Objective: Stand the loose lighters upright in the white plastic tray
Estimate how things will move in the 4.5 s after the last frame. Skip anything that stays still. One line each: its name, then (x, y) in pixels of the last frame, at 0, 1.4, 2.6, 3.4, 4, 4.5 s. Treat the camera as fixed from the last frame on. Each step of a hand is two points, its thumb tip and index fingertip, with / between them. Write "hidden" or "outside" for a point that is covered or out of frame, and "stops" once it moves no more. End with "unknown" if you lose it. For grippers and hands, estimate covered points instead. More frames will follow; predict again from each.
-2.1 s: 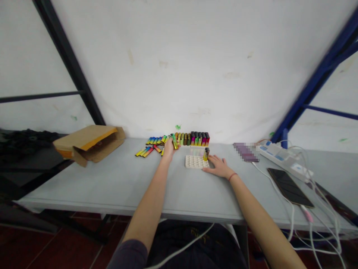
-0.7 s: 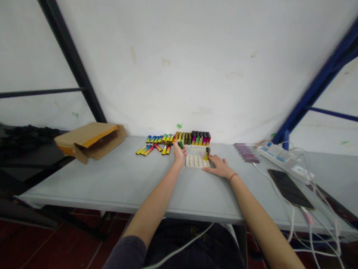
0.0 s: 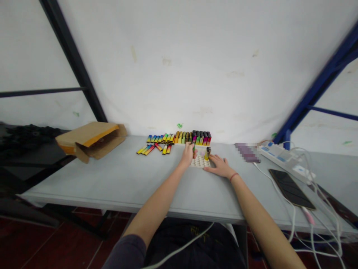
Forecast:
green and yellow lighter: (194, 152) (207, 156) stops
red and yellow lighter: (169, 149) (169, 149) (169, 149) (178, 148) (180, 151) (179, 153)
left hand: (193, 142)/(194, 146) (172, 141)/(170, 137) (172, 151)/(170, 146) (179, 142)/(179, 145) (179, 143)/(183, 147) (180, 145)/(181, 149)

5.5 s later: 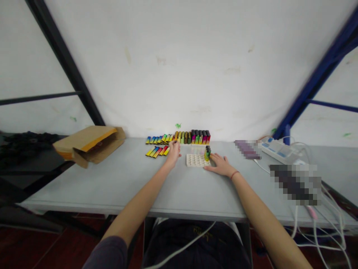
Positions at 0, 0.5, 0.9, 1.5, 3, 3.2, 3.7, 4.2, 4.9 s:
red and yellow lighter: (197, 154) (206, 154) (207, 155) (208, 157) stops
white and yellow lighter: (167, 151) (167, 151) (167, 151) (171, 149) (184, 149) (182, 147) (179, 147) (183, 147) (205, 157)

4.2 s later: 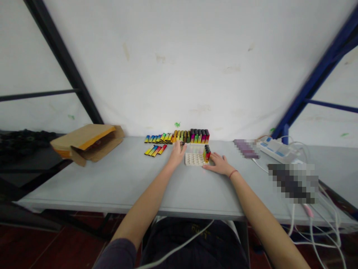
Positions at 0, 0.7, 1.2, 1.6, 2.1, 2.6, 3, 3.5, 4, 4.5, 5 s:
white and yellow lighter: (182, 146) (204, 156) (205, 159) stops
red and yellow lighter: (162, 149) (162, 149) (162, 149) (162, 149) (171, 150) (178, 143) (176, 143) (175, 148) (171, 145) (176, 147) hidden
left hand: (185, 145)/(185, 143) (207, 159)/(208, 153) (208, 160)/(210, 156) (197, 152)/(199, 145) (170, 151)/(171, 150) (183, 143)/(181, 140) (181, 141)/(180, 141) (175, 139)/(175, 144) (170, 139)/(170, 144) (176, 139)/(176, 144) unknown
right hand: (202, 166)/(203, 156) (203, 166)/(203, 156) (202, 166)/(204, 155) (203, 166)/(204, 158) (202, 167)/(205, 161) stops

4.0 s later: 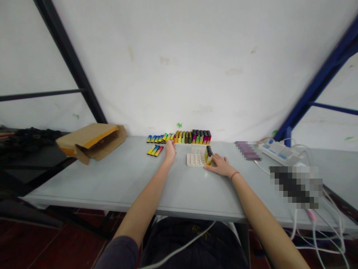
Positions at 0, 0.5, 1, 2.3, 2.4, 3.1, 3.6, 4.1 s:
red and yellow lighter: (173, 145) (178, 148) hidden (178, 147) (179, 148) (202, 150) stops

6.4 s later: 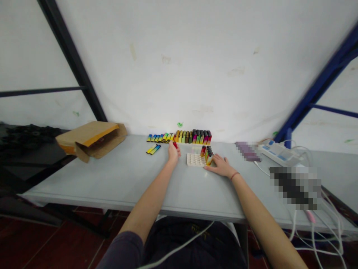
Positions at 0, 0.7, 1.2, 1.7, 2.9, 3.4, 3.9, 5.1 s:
red and yellow lighter: (187, 148) (201, 151) stops
blue and yellow lighter: (155, 149) (155, 149) (155, 149) (160, 148) (176, 142) (178, 146) (181, 147) (178, 147)

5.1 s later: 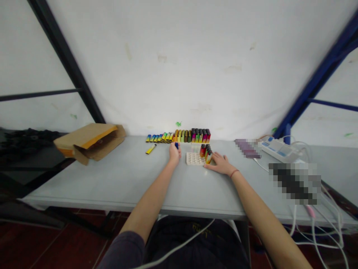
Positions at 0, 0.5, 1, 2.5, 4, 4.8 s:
blue and yellow lighter: (177, 146) (184, 146) (191, 146) (203, 154) stops
white and yellow lighter: (150, 149) (150, 149) (150, 149) (151, 149) (182, 146) (181, 145)

